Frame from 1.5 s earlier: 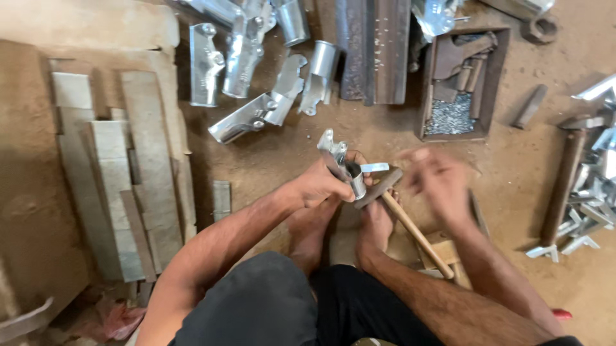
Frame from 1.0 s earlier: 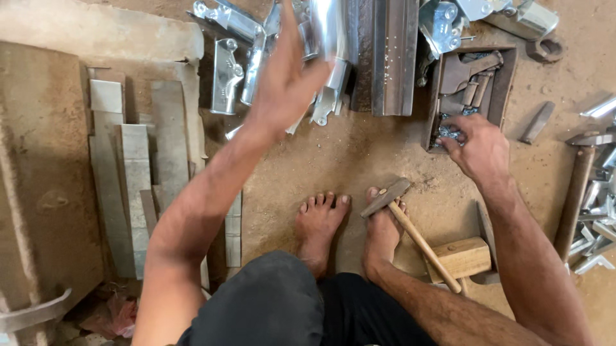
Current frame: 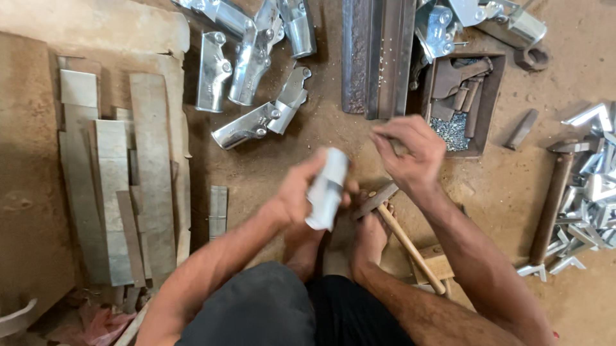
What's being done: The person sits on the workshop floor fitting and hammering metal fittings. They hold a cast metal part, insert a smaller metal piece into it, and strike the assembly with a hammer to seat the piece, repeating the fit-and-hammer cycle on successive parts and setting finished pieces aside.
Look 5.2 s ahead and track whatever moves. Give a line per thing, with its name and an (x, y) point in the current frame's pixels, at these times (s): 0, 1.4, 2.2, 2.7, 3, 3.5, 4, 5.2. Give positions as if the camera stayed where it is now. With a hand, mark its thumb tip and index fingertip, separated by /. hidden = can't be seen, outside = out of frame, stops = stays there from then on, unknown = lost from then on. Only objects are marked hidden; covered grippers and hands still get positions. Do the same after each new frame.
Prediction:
shiny metal tube fitting: (328, 188) (361, 197) (355, 188) (350, 161) (357, 143) (353, 139) (356, 137) (357, 129)
wooden-handled cross-peen hammer: (399, 234) (399, 234) (399, 234) (396, 232) (437, 220) (432, 174) (485, 246) (472, 201)
left hand: (327, 160)/(345, 158) (347, 177)/(366, 158) (363, 189)/(369, 157) (355, 162)/(356, 132) (362, 141)/(362, 109) (361, 139)/(362, 109) (360, 138)/(362, 110) (362, 132)/(364, 100)
right hand: (377, 133)/(380, 128) (373, 191)/(376, 183) (369, 182)/(372, 174) (394, 246)/(408, 236) (438, 244)/(446, 237) (445, 212)/(454, 215) (451, 214)/(451, 212) (458, 227)/(451, 214)

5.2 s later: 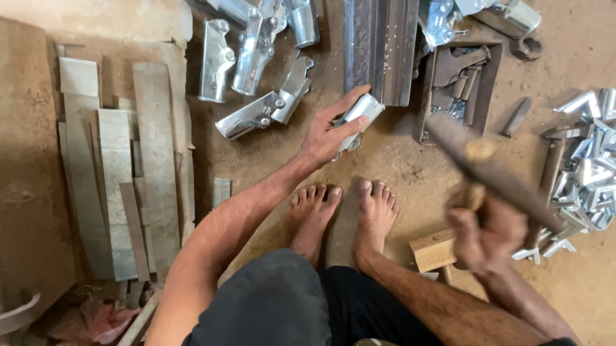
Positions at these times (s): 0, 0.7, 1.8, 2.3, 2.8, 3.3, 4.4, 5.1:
shiny metal tube fitting: (358, 119) (360, 119) (332, 153) (346, 154) (343, 159) (344, 156) (343, 117) (343, 114)
wooden-handled cross-peen hammer: (476, 183) (538, 219) (404, 216) (404, 216) (404, 216) (404, 216) (444, 168) (433, 147)
left hand: (365, 121)/(366, 89) (366, 122)/(367, 88) (341, 161)/(330, 136) (358, 167)/(356, 130) (343, 164)/(357, 136) (354, 161)/(360, 134) (349, 125)/(349, 107) (348, 123)/(349, 106)
right hand: (462, 210)/(454, 198) (418, 166)/(427, 173) (445, 118)/(449, 117) (384, 107)/(386, 101) (354, 158)/(352, 141) (357, 138)/(357, 127) (445, 194)/(457, 163) (441, 182)/(449, 154)

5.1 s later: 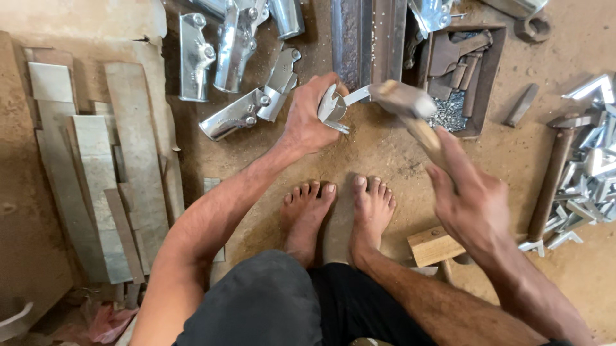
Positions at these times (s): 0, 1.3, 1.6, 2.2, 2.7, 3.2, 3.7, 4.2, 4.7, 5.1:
shiny metal tube fitting: (334, 108) (335, 104) (322, 66) (357, 67) (357, 66) (356, 65) (335, 79) outside outside outside
wooden-handled cross-peen hammer: (428, 142) (449, 159) (425, 194) (463, 131) (454, 125) (462, 121) (434, 193) stops
left hand: (340, 117)/(340, 100) (341, 119)/(342, 97) (331, 111)/(323, 55) (364, 85)/(371, 45) (368, 90)/(370, 43) (366, 89)/(369, 46) (340, 102)/(347, 60) outside (332, 248)/(328, 239) (328, 243)/(320, 237)
right hand: (438, 178)/(446, 148) (450, 197)/(429, 179) (422, 209)/(431, 200) (469, 181)/(486, 147) (469, 157)/(474, 122) (466, 161)/(476, 126) (424, 206)/(437, 195) (396, 204)/(400, 190) (359, 204)/(361, 195) (358, 200)/(360, 196)

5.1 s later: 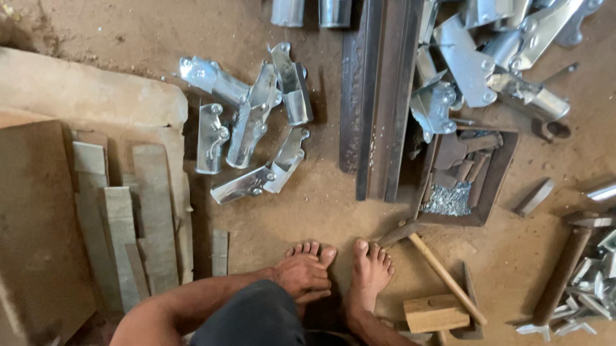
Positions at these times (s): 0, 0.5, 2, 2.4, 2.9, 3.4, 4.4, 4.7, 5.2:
shiny metal tube fitting: (242, 185) (242, 185) (242, 185) (242, 185) (242, 185) (230, 199) (337, 241) (329, 234) (332, 237)
wooden-handled cross-peen hammer: (435, 264) (434, 246) outside outside (424, 286) (419, 287) stops
left hand: (326, 298)/(319, 290) (333, 281)/(332, 274) (200, 295)/(182, 279) (322, 242)/(315, 212) (289, 249)/(278, 199) (225, 220)/(211, 190) (353, 241)/(346, 201) (346, 234)/(344, 195) (349, 246)/(344, 196)
right hand: (362, 252)/(365, 247) (453, 270)/(462, 264) outside/(302, 294) outside/(583, 323) (424, 261)/(434, 236) (433, 278)/(437, 260) (469, 206)/(467, 195) (396, 208)/(394, 206) (374, 196)/(382, 190)

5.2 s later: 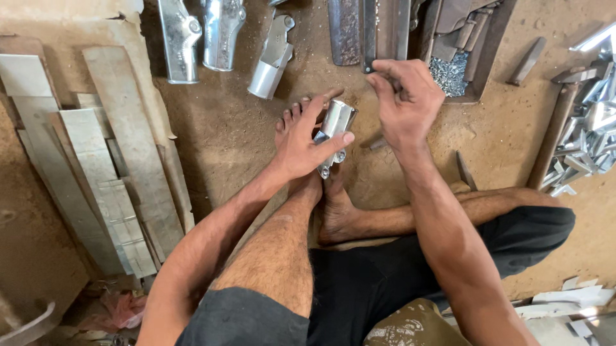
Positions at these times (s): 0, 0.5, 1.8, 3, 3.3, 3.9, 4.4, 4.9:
shiny metal tube fitting: (333, 135) (364, 167) (348, 131) (348, 87) (347, 85) (351, 80) stops
wooden-handled cross-peen hammer: (378, 143) hidden hidden (439, 150) (448, 174) (473, 177) (446, 167) (429, 161)
left hand: (353, 138)/(338, 89) (342, 108)/(363, 125) (353, 134)/(361, 95) (354, 88)/(354, 48) (356, 86)/(355, 47) (359, 84)/(359, 43) (363, 81)/(364, 36) (357, 92)/(353, 40)
right hand: (371, 77)/(379, 65) (382, 160)/(384, 150) (359, 126)/(364, 116) (433, 167)/(445, 145) (423, 163)/(431, 155) (454, 172)/(460, 157) (516, 203)/(530, 199) (428, 183)/(446, 187)

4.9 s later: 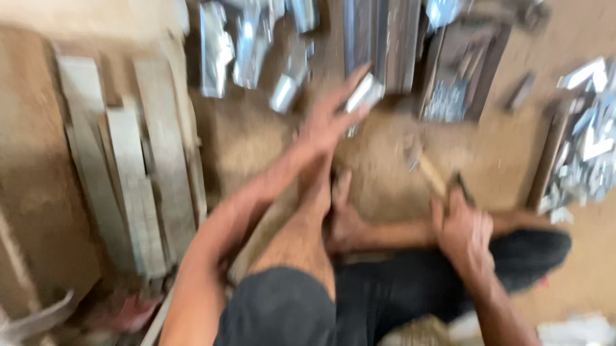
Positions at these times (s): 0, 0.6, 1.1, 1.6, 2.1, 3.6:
shiny metal tube fitting: (361, 98) (315, 149) (338, 131) (342, 129) (343, 131) (343, 100)
wooden-handled cross-peen hammer: (433, 175) (418, 181) (418, 181) (418, 181) (418, 181) (437, 160)
left hand: (368, 111)/(366, 66) (327, 146)/(311, 121) (334, 133)/(344, 106) (357, 134)/(349, 108) (347, 135)/(359, 103) (354, 104)/(351, 90)
right hand: (431, 200)/(448, 205) (430, 104)/(437, 103) (446, 99)/(446, 96) (374, 83)/(383, 77) (354, 132)/(350, 111) (434, 188)/(447, 167)

